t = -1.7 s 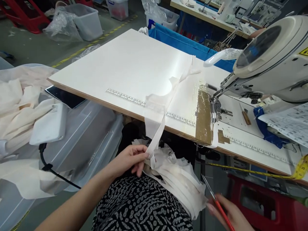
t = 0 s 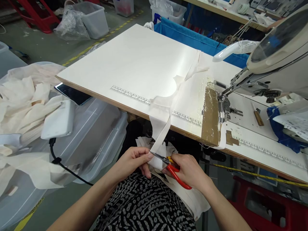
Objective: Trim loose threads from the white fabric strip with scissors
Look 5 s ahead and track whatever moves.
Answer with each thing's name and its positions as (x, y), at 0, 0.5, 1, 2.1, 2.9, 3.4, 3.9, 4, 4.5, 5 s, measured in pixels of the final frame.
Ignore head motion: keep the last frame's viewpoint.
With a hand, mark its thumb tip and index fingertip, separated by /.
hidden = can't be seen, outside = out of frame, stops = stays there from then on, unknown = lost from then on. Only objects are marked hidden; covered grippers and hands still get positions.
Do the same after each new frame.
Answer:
red and yellow handled scissors: (171, 167) (186, 173) (194, 178) (179, 170) (178, 170) (176, 172) (179, 163) (193, 170) (300, 213) outside
white fabric strip: (167, 105) (169, 100) (159, 96) (164, 96) (163, 97) (163, 96) (167, 98) (173, 97) (173, 115) (187, 112)
left hand: (116, 153)/(113, 163) (113, 139)/(112, 132) (85, 151)/(85, 149) (123, 150)/(119, 159) (121, 150)/(118, 159) (123, 153)/(119, 162) (128, 145)/(126, 150) (128, 106)/(124, 109) (135, 77)/(131, 84) (117, 154)/(111, 158)
right hand: (123, 169)/(138, 167) (133, 175)/(145, 175) (142, 177)/(148, 181) (129, 176)/(143, 173) (128, 172)/(143, 171) (127, 172)/(142, 171) (128, 159)/(131, 161) (135, 163)/(138, 163) (211, 190)/(208, 194) (186, 217)/(185, 214)

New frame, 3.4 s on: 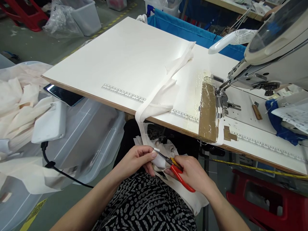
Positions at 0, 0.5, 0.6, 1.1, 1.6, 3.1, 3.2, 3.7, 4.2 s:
red and yellow handled scissors: (175, 168) (177, 160) (191, 167) (300, 207) (253, 229) (174, 169) (173, 168) (171, 165) (184, 171)
white fabric strip: (160, 92) (163, 94) (170, 92) (170, 111) (184, 108) (180, 105) (180, 104) (181, 100) (183, 95)
left hand: (120, 152)/(116, 162) (124, 144)/(124, 149) (123, 103)/(119, 107) (129, 73)/(126, 80) (114, 154)/(109, 158) (114, 153)/(112, 161) (114, 153)/(112, 162) (114, 152)/(111, 162) (122, 137)/(120, 131)
right hand: (125, 170)/(141, 169) (126, 158)/(129, 159) (133, 161)/(135, 162) (210, 187)/(206, 190) (185, 212)/(184, 209) (124, 171)/(140, 169) (123, 170)/(139, 168) (121, 168)/(137, 167) (132, 174)/(144, 173)

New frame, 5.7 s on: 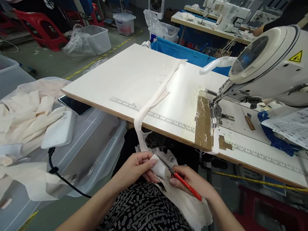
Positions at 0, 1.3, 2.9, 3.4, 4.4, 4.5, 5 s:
red and yellow handled scissors: (179, 177) (171, 173) outside (177, 185) (170, 177) stops
white fabric strip: (152, 103) (149, 102) (172, 119) (169, 115) (168, 112) stops
left hand: (120, 158)/(118, 165) (116, 157)/(113, 166) (115, 169)/(108, 172) (111, 166)/(110, 174) (111, 164)/(110, 172) stops
right hand: (128, 185)/(140, 180) (124, 178)/(140, 177) outside (127, 192)/(140, 186) (121, 183)/(137, 178) (121, 184)/(137, 179) (121, 181)/(136, 177)

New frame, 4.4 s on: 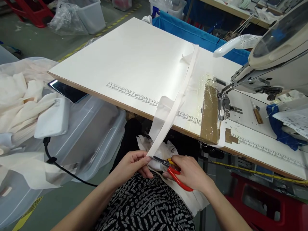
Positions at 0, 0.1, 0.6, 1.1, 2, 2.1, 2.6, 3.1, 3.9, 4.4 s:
red and yellow handled scissors: (172, 169) (172, 169) (171, 167) (170, 166) (181, 174) (181, 175) (178, 171) (176, 171) (172, 170) (179, 167)
white fabric strip: (177, 103) (177, 103) (176, 103) (176, 100) (167, 102) (170, 101) (170, 101) (168, 102) (168, 103) (171, 104)
left hand: (113, 155)/(112, 163) (113, 155)/(112, 163) (112, 155)/(111, 163) (113, 154)/(111, 163) (99, 155)/(101, 155) (112, 163)/(116, 161) (120, 155)/(116, 163) (117, 151)/(113, 160) (117, 153)/(114, 162) (122, 153)/(122, 159)
right hand: (123, 173)/(138, 168) (123, 174)/(138, 169) (123, 171)/(137, 167) (122, 169)/(137, 167) (134, 177)/(143, 179) (131, 177)/(141, 178) (128, 178)/(139, 174) (125, 177)/(140, 173) (122, 172)/(137, 170) (125, 168)/(130, 165)

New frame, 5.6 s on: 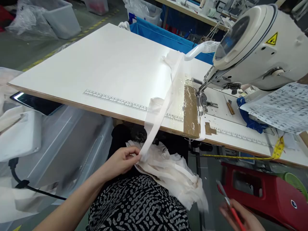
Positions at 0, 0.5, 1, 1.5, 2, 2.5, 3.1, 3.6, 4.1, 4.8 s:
red and yellow handled scissors: (232, 209) (168, 166) (165, 165) (163, 163) (161, 162) (180, 166) (170, 166) (163, 163) (161, 162) (159, 161)
white fabric strip: (164, 108) (162, 107) (161, 105) (161, 104) (162, 96) (156, 98) (129, 97) stops
left hand: (105, 155)/(102, 159) (106, 156)/(106, 163) (107, 155)/(106, 163) (106, 155)/(105, 163) (105, 155)/(105, 160) (95, 137)/(95, 140) (109, 158)/(106, 164) (107, 152)/(107, 160) (106, 152)/(105, 161) (107, 155)/(106, 164)
right hand: (183, 211)/(185, 206) (122, 176)/(135, 171) (118, 174)/(133, 169) (117, 171)/(132, 167) (118, 170)/(133, 168) (134, 170)/(144, 172) (123, 177)/(132, 175) (118, 175)/(130, 172) (117, 174)/(131, 170) (115, 171)/(129, 168)

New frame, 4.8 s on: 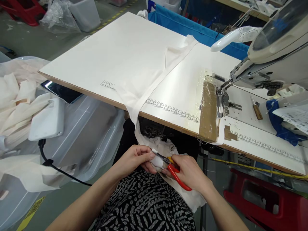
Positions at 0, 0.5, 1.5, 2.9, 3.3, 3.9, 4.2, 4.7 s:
red and yellow handled scissors: (172, 167) (174, 162) (243, 218) (173, 169) (174, 167) (197, 177) (192, 176) (181, 170)
white fabric strip: (144, 92) (147, 95) (173, 103) (169, 102) (173, 96) (162, 99) (151, 84) (157, 88)
left hand: (117, 153)/(116, 160) (124, 147)/(123, 148) (113, 154)/(111, 157) (114, 153)/(113, 162) (114, 152)/(113, 160) (96, 134)/(95, 137) (105, 160)/(110, 158) (119, 151)/(119, 155)
right hand: (123, 169)/(138, 167) (126, 159)/(130, 161) (175, 206)/(177, 205) (122, 172)/(137, 169) (123, 171)/(139, 169) (142, 174)/(152, 177) (140, 176)/(149, 179) (129, 173)/(141, 172)

